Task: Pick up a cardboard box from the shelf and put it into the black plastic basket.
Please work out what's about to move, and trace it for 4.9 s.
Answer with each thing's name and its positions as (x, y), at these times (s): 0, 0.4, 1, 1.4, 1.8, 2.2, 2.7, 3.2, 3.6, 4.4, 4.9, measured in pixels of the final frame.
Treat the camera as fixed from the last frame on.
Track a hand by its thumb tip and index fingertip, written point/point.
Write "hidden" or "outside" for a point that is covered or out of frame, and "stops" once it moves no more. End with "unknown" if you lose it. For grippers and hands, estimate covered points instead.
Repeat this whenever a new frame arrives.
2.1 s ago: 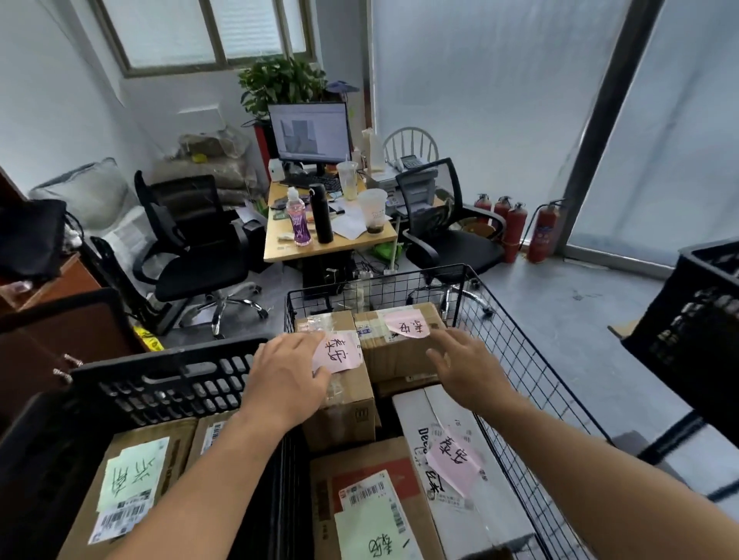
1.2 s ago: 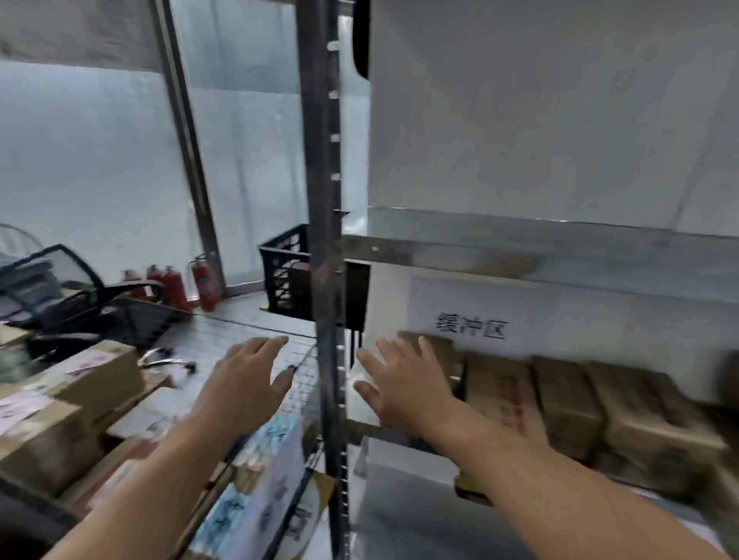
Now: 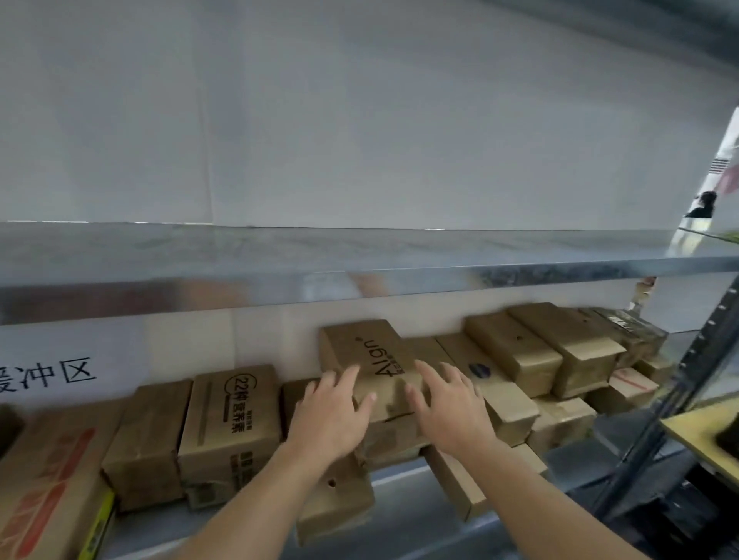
Align cardboard box with yellow note: (369, 367) (372, 367) (436, 396) (429, 437) (420, 435) (372, 454) outside hidden hidden hidden hidden
left hand: (373, 389)/(356, 358) (370, 390)/(343, 359) (422, 429)/(390, 396) (454, 469)/(404, 425) (402, 509)/(385, 462) (429, 541)/(317, 504) outside unknown
right hand: (410, 381)/(417, 358) (397, 375)/(404, 352) (477, 410)/(461, 372) (474, 459)/(442, 415) (480, 457)/(464, 394) (456, 459)/(427, 417) outside/(265, 470) unknown

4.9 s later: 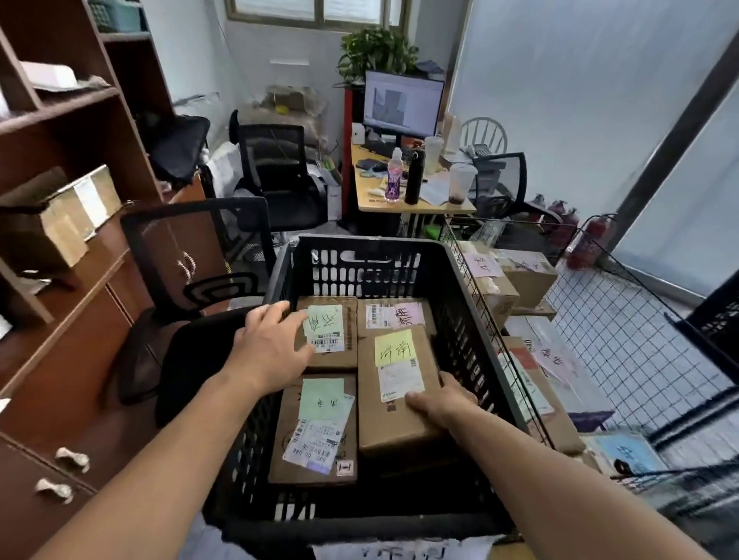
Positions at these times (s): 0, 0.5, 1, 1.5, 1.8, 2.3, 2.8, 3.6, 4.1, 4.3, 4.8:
Align cardboard box with yellow note: (398, 387) (402, 407) (396, 398) (394, 399) (401, 420) stops
left hand: (314, 339)/(305, 306) (316, 344)/(311, 315) (314, 344)/(311, 310) (310, 340)/(307, 308) (317, 345)/(320, 311) (474, 375)/(487, 336) unknown
right hand: (406, 395)/(435, 378) (386, 412)/(400, 361) (358, 418)/(375, 358) (357, 414)/(381, 365) (387, 367)/(404, 350) (556, 418)/(583, 389) unknown

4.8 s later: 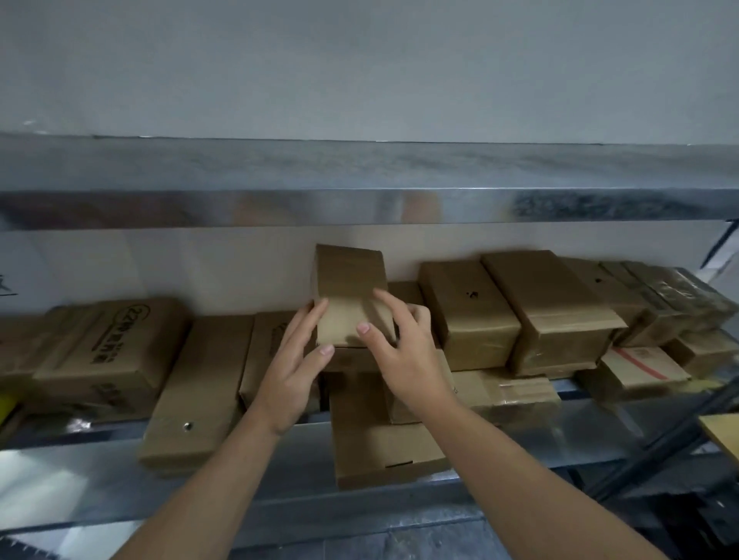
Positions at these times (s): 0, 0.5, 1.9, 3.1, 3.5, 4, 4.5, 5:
small cardboard box with pink note: (352, 304) (315, 318) outside hidden hidden hidden hidden hidden
left hand: (331, 342)/(329, 300) (322, 374)/(284, 322) outside unknown
right hand: (361, 324)/(373, 289) (353, 353)/(350, 327) outside unknown

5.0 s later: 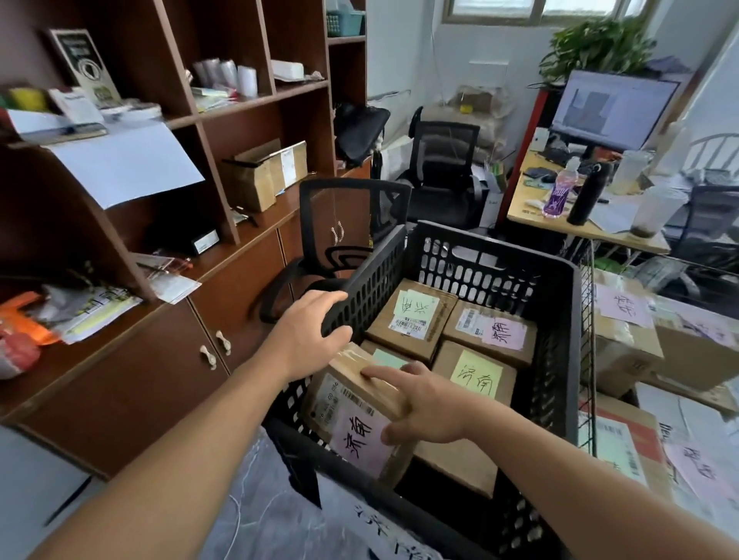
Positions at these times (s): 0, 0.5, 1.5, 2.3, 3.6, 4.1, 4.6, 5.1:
small cardboard box with pink note: (360, 418) (405, 349) (391, 389) (417, 454) (420, 489) (420, 489) hidden hidden
left hand: (348, 323)/(346, 288) (348, 327)/(344, 292) (397, 290)/(410, 259) (443, 327)/(472, 295) (440, 331)/(466, 308) (464, 305)/(489, 267) unknown
right hand: (377, 433)/(362, 362) (411, 360)/(431, 323) (417, 422)/(409, 356) (470, 501)/(428, 423) (460, 487)/(420, 418) (493, 379)/(516, 352) unknown

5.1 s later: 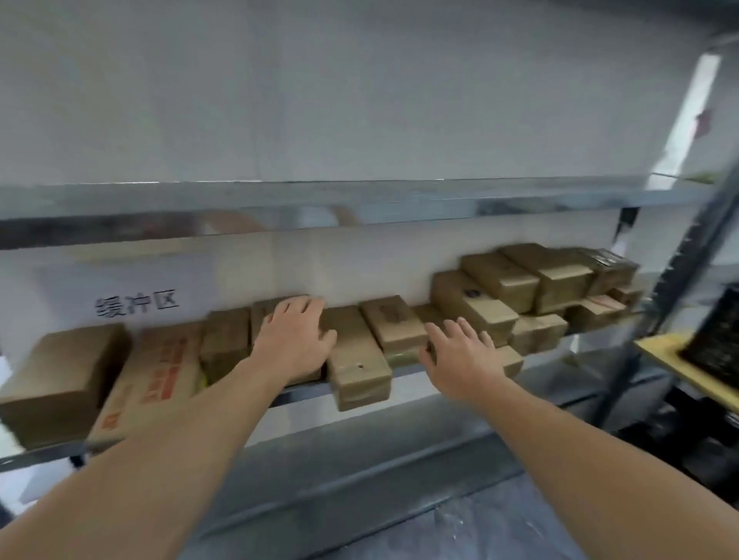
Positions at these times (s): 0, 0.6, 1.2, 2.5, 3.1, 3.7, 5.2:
long cardboard box with blue sticker and pink note: (473, 306) (473, 306) (467, 311) (458, 311) (383, 337) outside hidden
left hand: (333, 327)/(324, 296) (458, 304)/(450, 286) (473, 308)/(469, 289) (485, 325)/(460, 307) (416, 379)/(388, 348) outside unknown
right hand: (420, 347)/(426, 326) (501, 309)/(507, 299) (490, 302)/(483, 294) (506, 320)/(492, 300) (427, 370)/(405, 319) outside/(53, 500) unknown

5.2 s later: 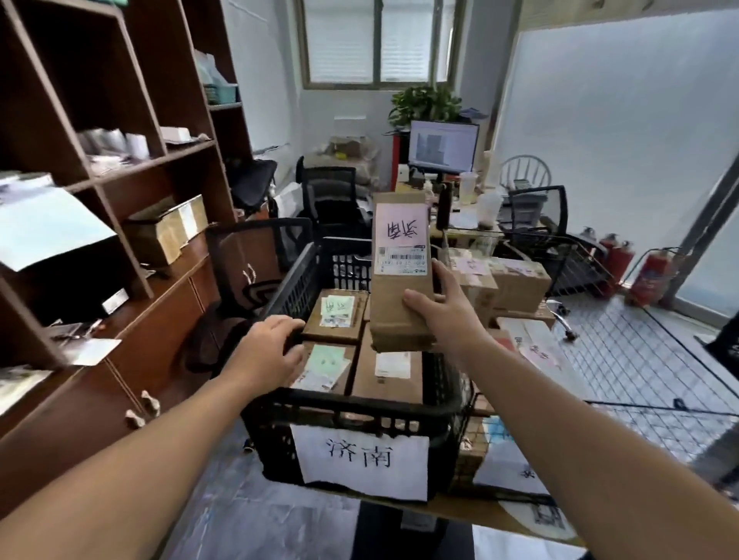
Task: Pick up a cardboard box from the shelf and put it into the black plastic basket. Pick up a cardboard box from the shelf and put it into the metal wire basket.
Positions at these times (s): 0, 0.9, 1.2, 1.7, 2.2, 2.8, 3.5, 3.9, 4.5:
long cardboard box with blue sticker and pink note: (402, 272) (318, 291) (319, 294) (317, 292) (317, 291) (317, 291) hidden hidden hidden
left hand: (301, 346)/(302, 321) (300, 296)/(300, 273) (301, 297)/(300, 275) (296, 294)/(296, 274) (308, 298)/(318, 278) (429, 362)/(451, 334) unknown
right hand: (402, 291)/(428, 258) (315, 307)/(337, 292) (316, 308)/(338, 293) (317, 305)/(340, 290) (350, 315)/(366, 302) (504, 434)/(556, 434) unknown

